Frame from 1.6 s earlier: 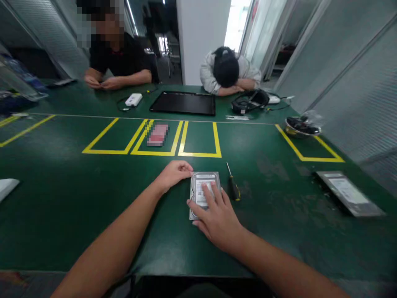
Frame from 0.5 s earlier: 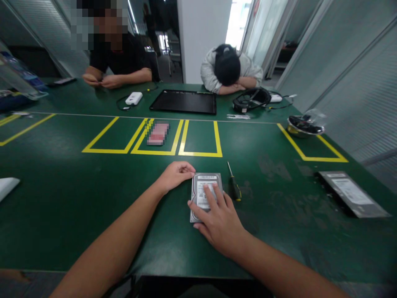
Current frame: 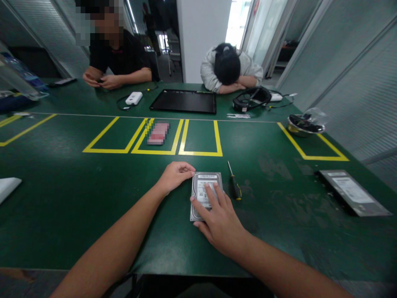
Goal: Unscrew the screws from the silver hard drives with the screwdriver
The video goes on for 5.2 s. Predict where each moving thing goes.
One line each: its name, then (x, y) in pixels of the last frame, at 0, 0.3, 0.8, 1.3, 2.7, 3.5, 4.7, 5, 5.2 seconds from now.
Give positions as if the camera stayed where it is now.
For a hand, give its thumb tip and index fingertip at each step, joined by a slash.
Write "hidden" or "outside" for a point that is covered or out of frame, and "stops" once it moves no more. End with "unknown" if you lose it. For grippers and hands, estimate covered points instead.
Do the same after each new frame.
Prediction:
black and yellow screwdriver: (235, 185) (235, 185) (231, 173) (229, 172) (214, 140) (201, 151) (196, 154) stops
right hand: (197, 223)/(192, 199) (195, 225)/(194, 198) (230, 187)/(230, 184) (235, 186)/(233, 180) (214, 142)/(220, 124) (196, 153)/(200, 142) (192, 156)/(193, 149) stops

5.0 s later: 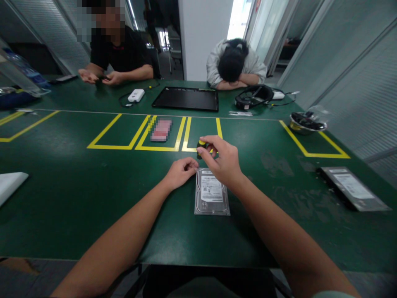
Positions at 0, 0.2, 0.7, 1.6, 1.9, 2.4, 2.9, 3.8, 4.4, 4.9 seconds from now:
left hand: (196, 169)/(197, 169) (196, 169)/(197, 169) (198, 169)/(198, 170) (202, 174)/(197, 170) stops

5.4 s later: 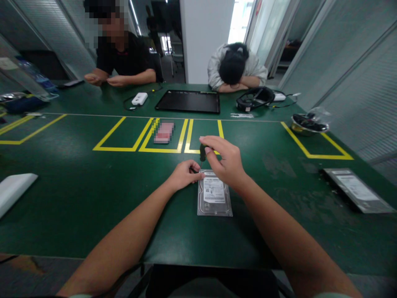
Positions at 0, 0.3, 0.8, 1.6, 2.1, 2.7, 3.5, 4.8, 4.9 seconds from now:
black and yellow screwdriver: (202, 152) (203, 153) (203, 153) (205, 153) (202, 154) (202, 153) (202, 154) (253, 160) (255, 164)
right hand: (209, 149)/(198, 143) (202, 151)/(199, 145) (204, 150)/(200, 144) (202, 150)/(202, 147) (204, 150)/(200, 144) (207, 149)/(199, 145) (202, 151)/(200, 145) (253, 162)/(256, 161) (255, 167)/(259, 166)

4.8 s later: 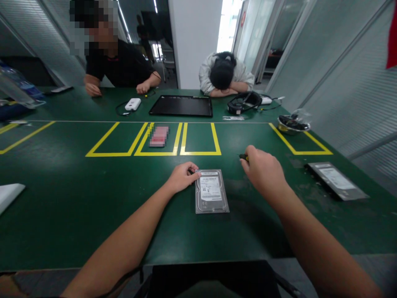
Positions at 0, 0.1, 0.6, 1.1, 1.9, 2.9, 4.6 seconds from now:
black and yellow screwdriver: (244, 157) (246, 161) (242, 165) (243, 165) stops
left hand: (200, 174)/(198, 171) (200, 174)/(198, 172) (200, 174)/(198, 171) (194, 164)/(194, 168) (191, 169)/(192, 163) (208, 187)/(202, 172) (207, 186)/(201, 171)
right hand: (244, 160)/(247, 158) (247, 164)/(250, 163) (242, 171)/(244, 166) (242, 170)/(245, 164) (242, 172)/(245, 165) (311, 187)/(309, 191) (322, 173)/(325, 172)

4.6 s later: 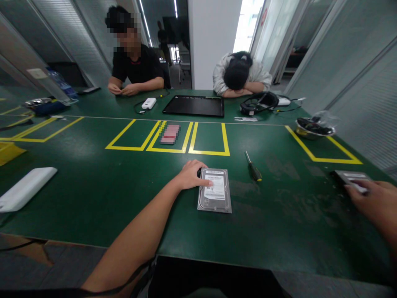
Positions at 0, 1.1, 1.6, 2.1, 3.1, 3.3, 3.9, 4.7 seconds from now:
left hand: (212, 185)/(208, 170) (212, 185)/(208, 170) (212, 185)/(208, 171) (212, 185)/(208, 171) (213, 179)/(209, 163) (214, 175)/(215, 172) (213, 180)/(215, 179) (194, 161)/(196, 162)
right hand: (347, 184)/(351, 183) (332, 188)/(329, 188) (334, 188)/(333, 197) (328, 176)/(330, 182) (218, 171)/(218, 174) (215, 173)/(217, 176) (216, 176)/(216, 179) (211, 190)/(209, 189)

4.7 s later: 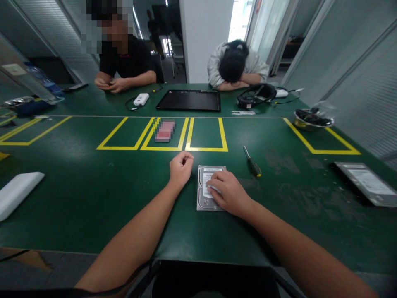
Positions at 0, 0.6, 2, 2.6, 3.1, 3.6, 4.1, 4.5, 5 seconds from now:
left hand: (191, 159)/(192, 160) (193, 158)/(194, 159) (200, 156)/(200, 158) (203, 159)/(203, 160) (214, 165)/(214, 167) (219, 165)/(220, 167) (218, 165)/(219, 167) (218, 167)/(219, 167) (209, 172)/(209, 158)
right hand: (210, 189)/(208, 188) (213, 194)/(208, 188) (207, 215)/(206, 191) stops

